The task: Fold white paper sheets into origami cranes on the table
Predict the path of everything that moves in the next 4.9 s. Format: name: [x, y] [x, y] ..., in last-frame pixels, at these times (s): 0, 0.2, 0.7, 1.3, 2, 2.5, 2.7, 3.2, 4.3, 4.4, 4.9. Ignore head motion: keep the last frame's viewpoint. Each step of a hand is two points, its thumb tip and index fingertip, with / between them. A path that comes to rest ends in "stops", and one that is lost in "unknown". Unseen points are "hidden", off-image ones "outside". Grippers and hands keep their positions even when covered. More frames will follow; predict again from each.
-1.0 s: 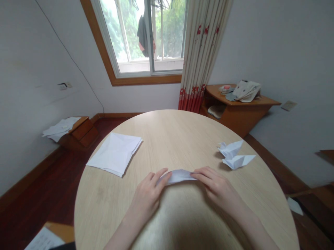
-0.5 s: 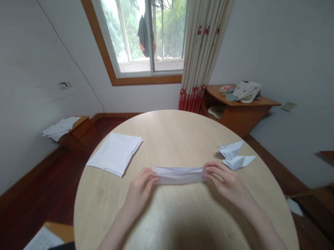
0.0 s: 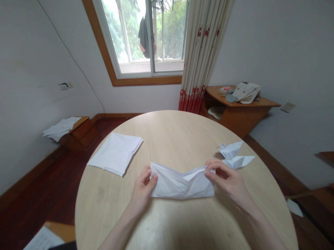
white origami paper being folded: [182, 185] [181, 186] [179, 189] [179, 187] [178, 185] [178, 190] [177, 189] [174, 193] [174, 191] [173, 191] [178, 185]
left hand: [159, 174]/[162, 176] [161, 175]/[166, 176] [165, 179]/[169, 186] [168, 183]/[169, 173] [160, 177]/[166, 172] [172, 179]/[170, 173] [172, 175]/[168, 179] [175, 170]/[172, 177] [143, 176]/[153, 177] [141, 177]/[151, 177] [141, 178]/[151, 180]
right hand: [206, 171]/[207, 172] [202, 170]/[201, 170] [200, 172]/[198, 171] [200, 174]/[196, 172] [199, 174]/[194, 171] [198, 176]/[193, 172] [198, 176]/[193, 173] [196, 178]/[190, 176] [197, 176]/[191, 174] [197, 176]/[191, 174] [200, 174]/[195, 171]

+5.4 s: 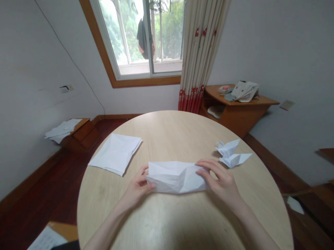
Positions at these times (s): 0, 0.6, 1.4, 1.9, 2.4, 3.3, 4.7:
white origami paper being folded: [177, 178] [178, 181] [175, 192] [174, 192] [176, 184] [176, 176] [177, 184]
left hand: [155, 184]/[158, 183] [163, 175]/[160, 166] [165, 178]/[162, 179] [164, 178]/[165, 173] [177, 201]/[169, 171] [169, 185]/[169, 179] [165, 178]/[169, 179]
right hand: [200, 169]/[196, 167] [196, 171]/[194, 170] [182, 189]/[182, 167] [180, 185]/[180, 156] [181, 176]/[184, 172] [181, 181]/[179, 174] [184, 183]/[182, 162]

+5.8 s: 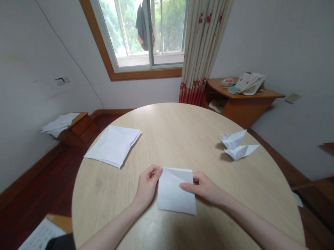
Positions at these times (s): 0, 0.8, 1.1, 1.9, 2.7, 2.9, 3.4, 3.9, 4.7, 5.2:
white origami paper being folded: [176, 190] [177, 205] [179, 193] [178, 188] [174, 183] [175, 182] [177, 185] [176, 190] [178, 188] [176, 188]
left hand: [164, 168]/[163, 176] [168, 177]/[170, 177] [168, 176]/[168, 169] [170, 186]/[177, 176] [174, 202]/[173, 172] [173, 193]/[173, 173] [175, 194]/[174, 175] [166, 176]/[170, 171] [164, 182]/[171, 176] [164, 188]/[171, 180]
right hand: [180, 185]/[181, 189] [176, 183]/[180, 189] [182, 174]/[182, 180] [183, 176]/[172, 173] [179, 202]/[171, 169] [178, 196]/[171, 171] [185, 179]/[172, 172] [182, 176]/[172, 173] [182, 172]/[174, 164] [184, 174]/[175, 175]

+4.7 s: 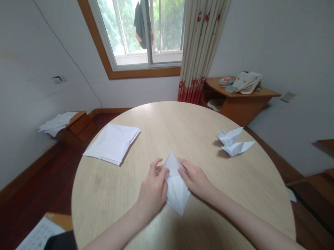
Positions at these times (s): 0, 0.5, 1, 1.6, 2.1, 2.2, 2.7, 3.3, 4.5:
left hand: [162, 178]/[169, 172] [162, 184]/[169, 177] [165, 189]/[170, 176] [164, 187]/[165, 178] [165, 188]/[166, 172] [164, 186]/[166, 172] [164, 183]/[165, 174] [165, 178]/[164, 172] [163, 181]/[163, 181]
right hand: [180, 169]/[172, 161] [182, 171]/[174, 172] [180, 184]/[169, 175] [178, 188]/[174, 174] [179, 186]/[175, 175] [179, 187]/[175, 175] [177, 185]/[175, 173] [175, 184]/[174, 173] [186, 176]/[181, 179]

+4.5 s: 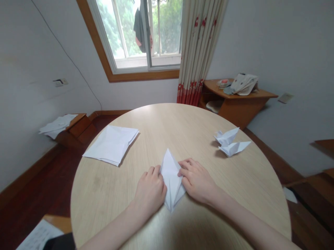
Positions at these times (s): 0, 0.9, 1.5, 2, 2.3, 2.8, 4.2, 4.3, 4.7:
white origami paper being folded: [171, 181] [169, 178] [175, 177] [175, 178] [175, 178] [174, 177] [172, 173] stops
left hand: [161, 181]/[162, 181] [160, 177]/[167, 173] [170, 184]/[165, 185] [168, 181]/[163, 184] [167, 183]/[164, 185] [165, 182]/[164, 182] [170, 191]/[175, 185] [171, 192]/[176, 185] [171, 193]/[178, 184]
right hand: [184, 176]/[179, 179] [182, 184]/[178, 190] [189, 180]/[186, 187] [180, 179]/[182, 182] [177, 179]/[180, 181] [178, 179]/[179, 180] [181, 176]/[184, 179] [181, 176]/[185, 178] [181, 172]/[190, 180]

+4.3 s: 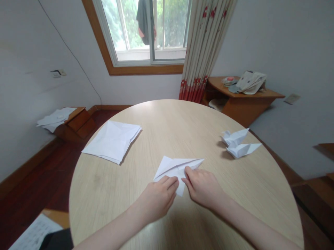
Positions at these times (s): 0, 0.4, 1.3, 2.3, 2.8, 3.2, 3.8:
white origami paper being folded: [175, 173] [175, 172] [169, 172] [172, 176] [178, 189] [181, 198] [184, 198]
left hand: [174, 193]/[180, 186] [175, 194]/[182, 185] [178, 198]/[177, 183] [184, 201]/[180, 196] [175, 191]/[176, 193] [168, 180]/[173, 180] [182, 201]/[174, 196]
right hand: [185, 176]/[188, 179] [185, 173]/[194, 180] [188, 166]/[196, 173] [184, 174]/[183, 175] [181, 177]/[174, 176] [181, 178]/[175, 183] [181, 176]/[183, 177]

